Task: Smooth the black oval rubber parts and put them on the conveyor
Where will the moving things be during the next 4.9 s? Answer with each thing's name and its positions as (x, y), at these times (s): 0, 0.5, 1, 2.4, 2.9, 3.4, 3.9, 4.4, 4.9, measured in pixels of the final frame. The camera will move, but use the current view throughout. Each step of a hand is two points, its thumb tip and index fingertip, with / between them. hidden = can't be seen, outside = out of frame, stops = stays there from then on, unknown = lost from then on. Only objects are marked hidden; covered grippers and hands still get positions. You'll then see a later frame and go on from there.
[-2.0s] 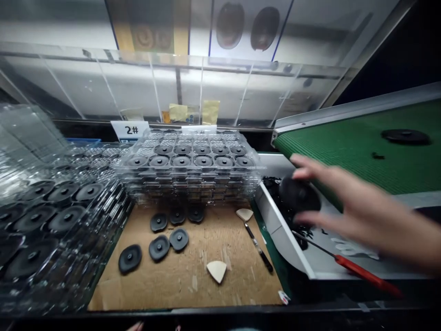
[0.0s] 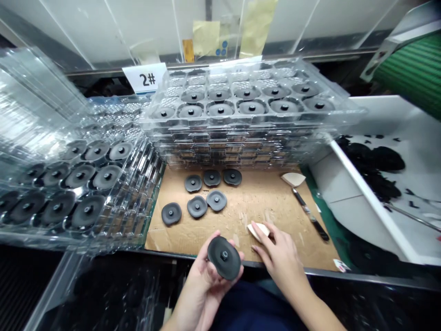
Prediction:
black oval rubber part: (224, 257) (223, 252) (224, 270) (239, 283) (236, 276) (233, 270) (227, 264) (228, 275) (229, 262)
cream wedge-shaped sponge: (258, 231) (254, 243) (232, 248) hidden hidden (256, 239) (263, 262) (275, 311) (285, 280)
left hand: (214, 263)/(219, 234) (219, 262)/(220, 234) (246, 285)/(242, 244) (255, 314)/(257, 254) unknown
right hand: (257, 241)/(252, 225) (257, 241)/(248, 235) (262, 277)/(241, 256) (269, 257)/(257, 252) (293, 299)/(255, 291) (270, 252)/(249, 247) (273, 264)/(258, 246) (275, 295)/(259, 296) (291, 274)/(277, 259)

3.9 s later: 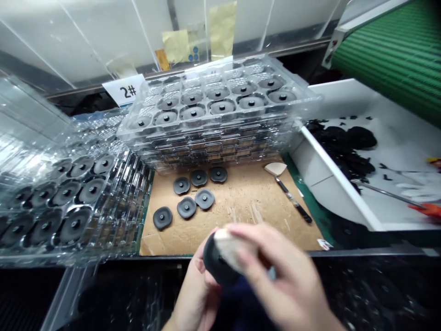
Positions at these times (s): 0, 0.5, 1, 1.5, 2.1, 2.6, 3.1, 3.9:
black oval rubber part: (219, 259) (220, 272) (218, 259) (215, 252) (221, 269) (221, 276) (229, 273) (241, 269)
cream wedge-shaped sponge: (230, 248) (239, 290) (260, 265) (228, 268) (219, 240) (268, 246) (206, 258) (253, 224)
left hand: (212, 268)/(216, 234) (214, 289)/(217, 239) (199, 263)/(212, 234) (212, 255)/(212, 232) (215, 278)/(223, 247) (211, 287)/(222, 243) unknown
right hand: (241, 249)/(228, 236) (243, 277)/(229, 280) (266, 257)/(256, 246) (234, 267)/(214, 261) (239, 248)/(222, 246) (265, 249)/(255, 240) (237, 263)/(215, 260) (264, 253)/(257, 243)

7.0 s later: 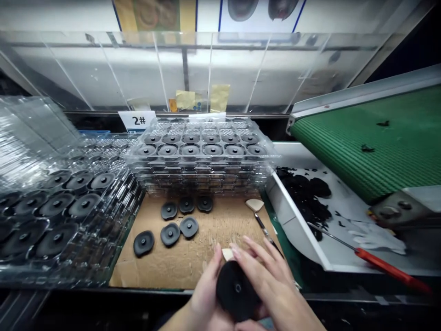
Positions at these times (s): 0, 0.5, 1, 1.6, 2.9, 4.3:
black oval rubber part: (238, 289) (219, 301) (207, 310) (204, 311) hidden hidden
black oval rubber part: hidden hidden hidden hidden outside (231, 298)
left hand: (220, 242)/(255, 251) (211, 253)/(240, 255) (200, 265)/(224, 263) (194, 269)/(215, 265) (226, 290)/(228, 286) (217, 278)/(232, 258)

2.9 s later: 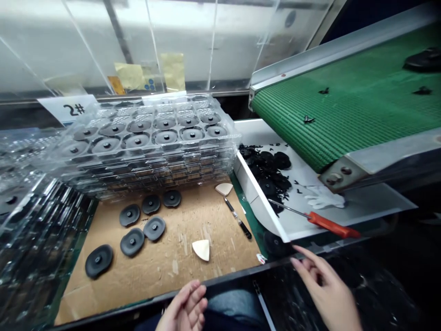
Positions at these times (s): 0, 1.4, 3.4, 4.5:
black oval rubber part: (423, 62) (192, 302) outside (167, 294)
cream wedge-shaped sponge: (201, 249) (201, 249) (118, 330) (128, 298)
left hand: (194, 286)/(196, 282) (161, 299)/(188, 261) (145, 329)/(173, 295) (145, 320)/(162, 277)
right hand: (297, 260)/(296, 249) (184, 316)/(164, 288) (149, 317)/(125, 328) (152, 311)/(133, 300)

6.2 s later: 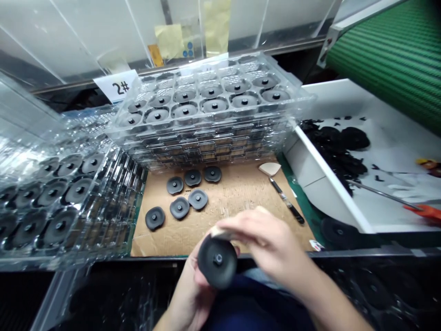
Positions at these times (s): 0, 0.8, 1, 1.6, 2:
black oval rubber part: (218, 260) (214, 252) (212, 262) (207, 266) (210, 260)
cream wedge-shaped sponge: (220, 232) (211, 258) (214, 282) (240, 227) (240, 225)
left hand: (201, 274)/(213, 235) (208, 257)/(214, 230) (200, 276)/(212, 234) (182, 263)/(206, 239) (198, 276)/(196, 227)
right hand: (235, 235)/(217, 236) (216, 260)/(198, 249) (231, 274)/(210, 265) (248, 226)/(238, 220) (247, 250)/(235, 243)

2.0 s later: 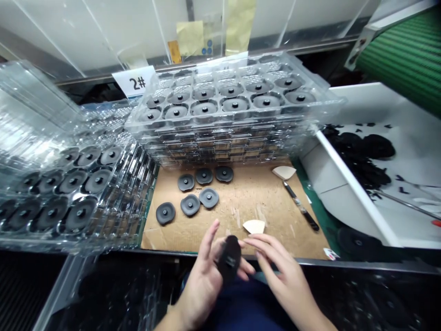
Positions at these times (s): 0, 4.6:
black oval rubber part: (229, 258) (255, 200)
right hand: (261, 252)/(249, 244) (255, 207)/(253, 193)

